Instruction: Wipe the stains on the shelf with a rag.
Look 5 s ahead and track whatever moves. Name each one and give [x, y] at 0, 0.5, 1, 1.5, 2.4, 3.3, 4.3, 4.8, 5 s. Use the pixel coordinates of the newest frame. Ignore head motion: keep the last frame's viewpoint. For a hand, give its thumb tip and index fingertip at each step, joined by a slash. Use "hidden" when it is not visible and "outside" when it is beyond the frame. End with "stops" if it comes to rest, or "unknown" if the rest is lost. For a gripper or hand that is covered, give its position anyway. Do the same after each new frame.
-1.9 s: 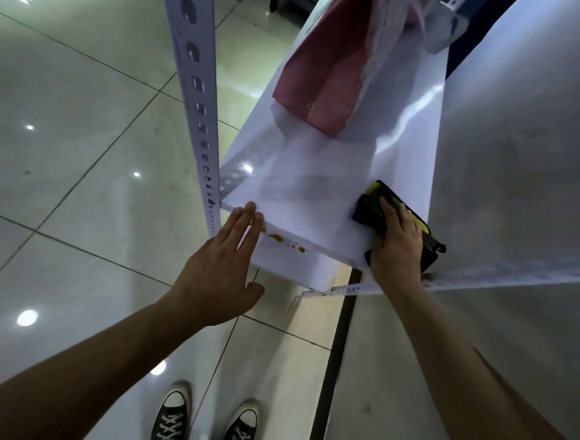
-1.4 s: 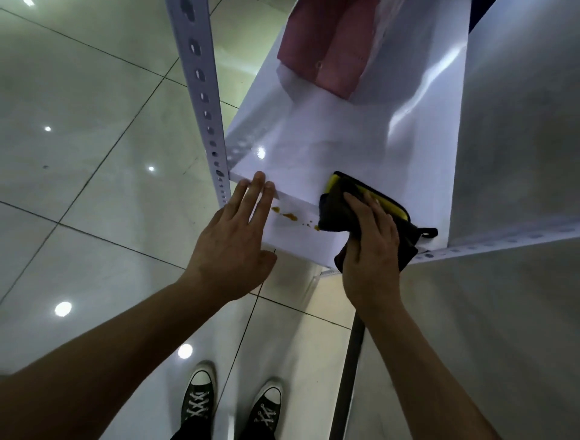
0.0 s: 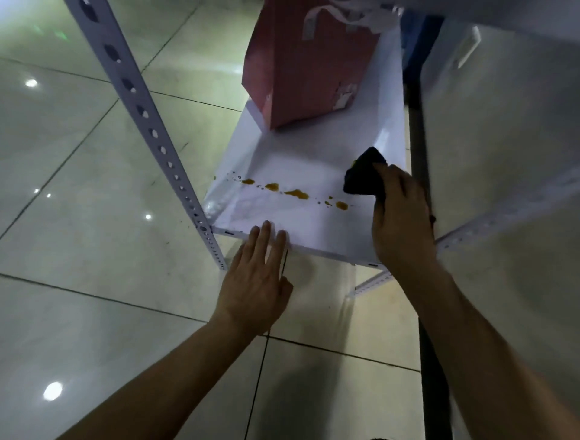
black and yellow rag: [373, 179] [339, 203] [245, 167] [255, 175] [293, 206] [311, 222] [299, 194] [347, 234] [347, 238]
left hand: [286, 279]/[279, 229] [281, 283]/[268, 233] [275, 283]/[269, 233] [260, 280]/[254, 231] [246, 278]/[239, 237] [246, 271]/[241, 229] [250, 271]/[236, 225] [251, 274]/[239, 228] [250, 277]/[239, 233]
right hand: [376, 206]/[376, 178] [317, 215]/[318, 189] [219, 182]/[209, 164] [241, 185]/[231, 162] [278, 211]/[273, 187] [295, 240]/[291, 212] [287, 199]/[276, 181] [342, 268]/[330, 224] [353, 269]/[329, 232]

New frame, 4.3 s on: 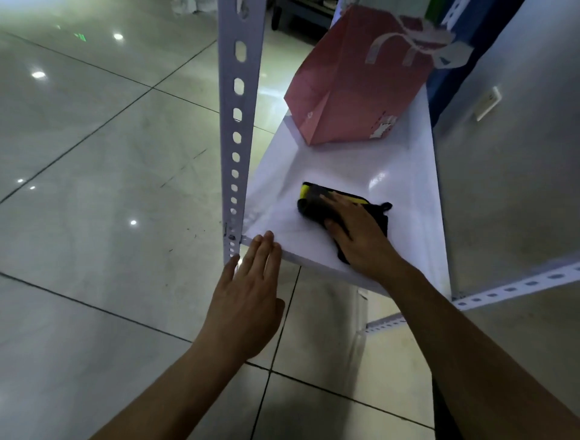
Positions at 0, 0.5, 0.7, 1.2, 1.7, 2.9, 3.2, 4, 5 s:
black and yellow rag: [343, 213] [390, 263] [389, 267] [412, 379] hidden hidden hidden hidden hidden
left hand: [280, 293]/[273, 238] [281, 296]/[275, 241] [280, 299]/[274, 247] [394, 432]/[392, 354] unknown
right hand: [329, 217]/[318, 196] [381, 301]/[372, 250] [395, 304]/[371, 258] [440, 408]/[420, 355] unknown

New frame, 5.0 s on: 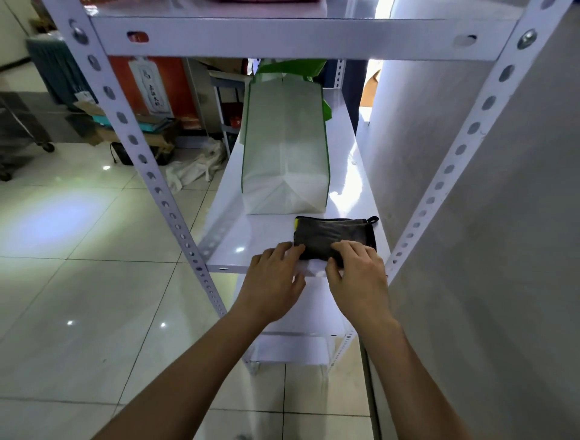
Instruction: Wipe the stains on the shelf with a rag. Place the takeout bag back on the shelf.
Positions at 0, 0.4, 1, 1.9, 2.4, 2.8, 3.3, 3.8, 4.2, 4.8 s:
black and yellow rag: [333, 238] [316, 253] stops
left hand: [303, 270]/[301, 242] [252, 276]/[252, 264] [77, 288]/[83, 267] outside outside [29, 118]/[38, 107] [92, 89]/[104, 81] [152, 65]/[163, 61] [172, 43]/[184, 38] [156, 35]/[164, 29]
right hand: [332, 258]/[334, 245] [278, 271]/[275, 254] [111, 281]/[103, 264] outside outside/[8, 154] [52, 123]/[60, 110] [107, 97]/[118, 88] [163, 74]/[173, 66] [182, 51]/[193, 42] [148, 36]/[153, 18]

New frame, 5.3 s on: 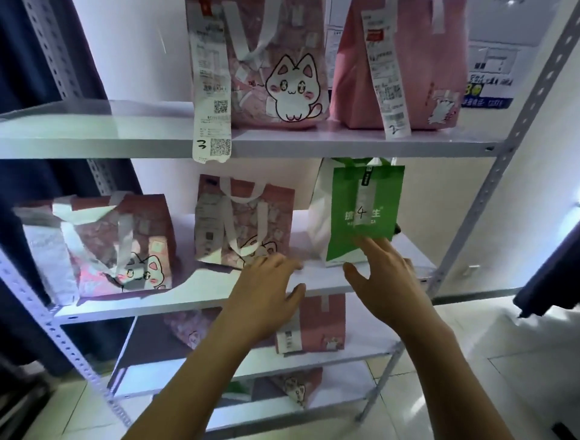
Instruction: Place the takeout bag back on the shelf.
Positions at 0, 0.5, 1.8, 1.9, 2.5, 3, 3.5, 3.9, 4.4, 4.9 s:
pink patterned cat takeout bag: [107, 247] [107, 247] [107, 247] [107, 247] [118, 248] [135, 259] [105, 297] [68, 244] [9, 32] [71, 41]
left hand: [302, 280]/[302, 261] [268, 312]/[264, 294] [82, 343]/[76, 308] [66, 314]/[52, 278] [49, 284]/[36, 262] [27, 309]/[44, 276] outside outside outside outside
right hand: [342, 264]/[345, 237] [289, 284]/[286, 260] [130, 341]/[132, 314] [128, 312]/[132, 283] [145, 272]/[161, 245] [179, 277]/[184, 254] [177, 292]/[169, 280] [156, 252]/[146, 235] [102, 43]/[97, 8] [143, 71]/[138, 16]

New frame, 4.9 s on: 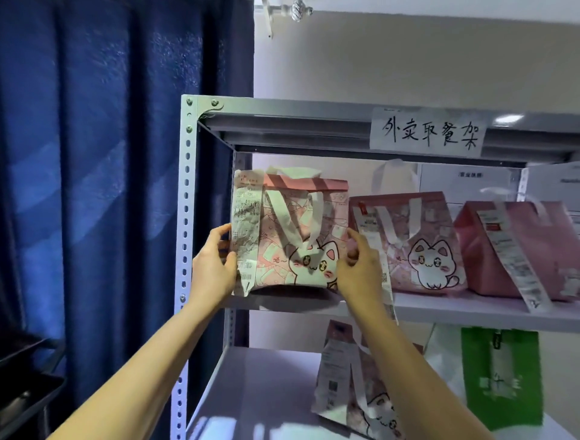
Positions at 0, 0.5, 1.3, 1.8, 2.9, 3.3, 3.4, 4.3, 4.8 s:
pink patterned cat takeout bag: [292, 234] [289, 232] [287, 231] [278, 232] stops
pink patterned cat takeout bag with receipt marked 3: [408, 243] [408, 243] [408, 243] [408, 243] [419, 241] [433, 240] [438, 239] [480, 244] [491, 238]
plain pink takeout bag with receipt marked 2: [518, 249] [518, 249] [518, 249] [518, 249] [520, 250] [560, 249] [561, 253] [558, 257] [502, 255]
left hand: [230, 254]/[233, 225] [242, 259]/[231, 224] [246, 258]/[242, 231] [332, 262]/[334, 243] [404, 265]/[381, 233] [404, 254]/[396, 235] [406, 252]/[401, 235] [467, 258]/[458, 248] [448, 272]/[439, 256]
right hand: [343, 256]/[347, 226] [322, 261]/[339, 232] [324, 262]/[335, 241] [380, 256]/[388, 233] [576, 264]/[575, 264] outside outside outside [550, 265]/[543, 265]

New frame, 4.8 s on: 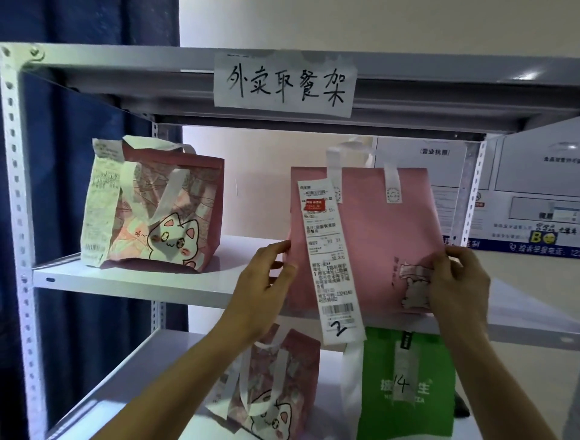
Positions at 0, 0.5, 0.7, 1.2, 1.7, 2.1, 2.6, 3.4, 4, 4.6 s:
pink patterned cat takeout bag with receipt marked 3: [365, 220] [377, 213] [377, 213] [380, 221] [372, 221] [386, 223] [441, 232] [473, 237] [460, 233] [435, 231]
plain pink takeout bag with receipt marked 2: [364, 240] [294, 231] [283, 227] [299, 227] [336, 229] [335, 230] [327, 230] [327, 223] [315, 219] [318, 219]
left hand: [292, 259]/[295, 240] [232, 244]/[237, 226] [217, 225]/[220, 206] [363, 230]/[360, 189] [368, 260]/[347, 212] [369, 294]/[341, 234] [369, 282]/[351, 229] [368, 273]/[383, 235] [344, 262]/[358, 243] [282, 242]/[282, 213]
right hand: [440, 255]/[431, 254] [360, 245]/[355, 245] [352, 243]/[348, 243] [400, 236]/[397, 233] [396, 231]/[397, 238] [425, 238]/[423, 237] [502, 249]/[494, 247] [541, 250]/[537, 248] [513, 259]/[512, 246] [489, 244]/[488, 240]

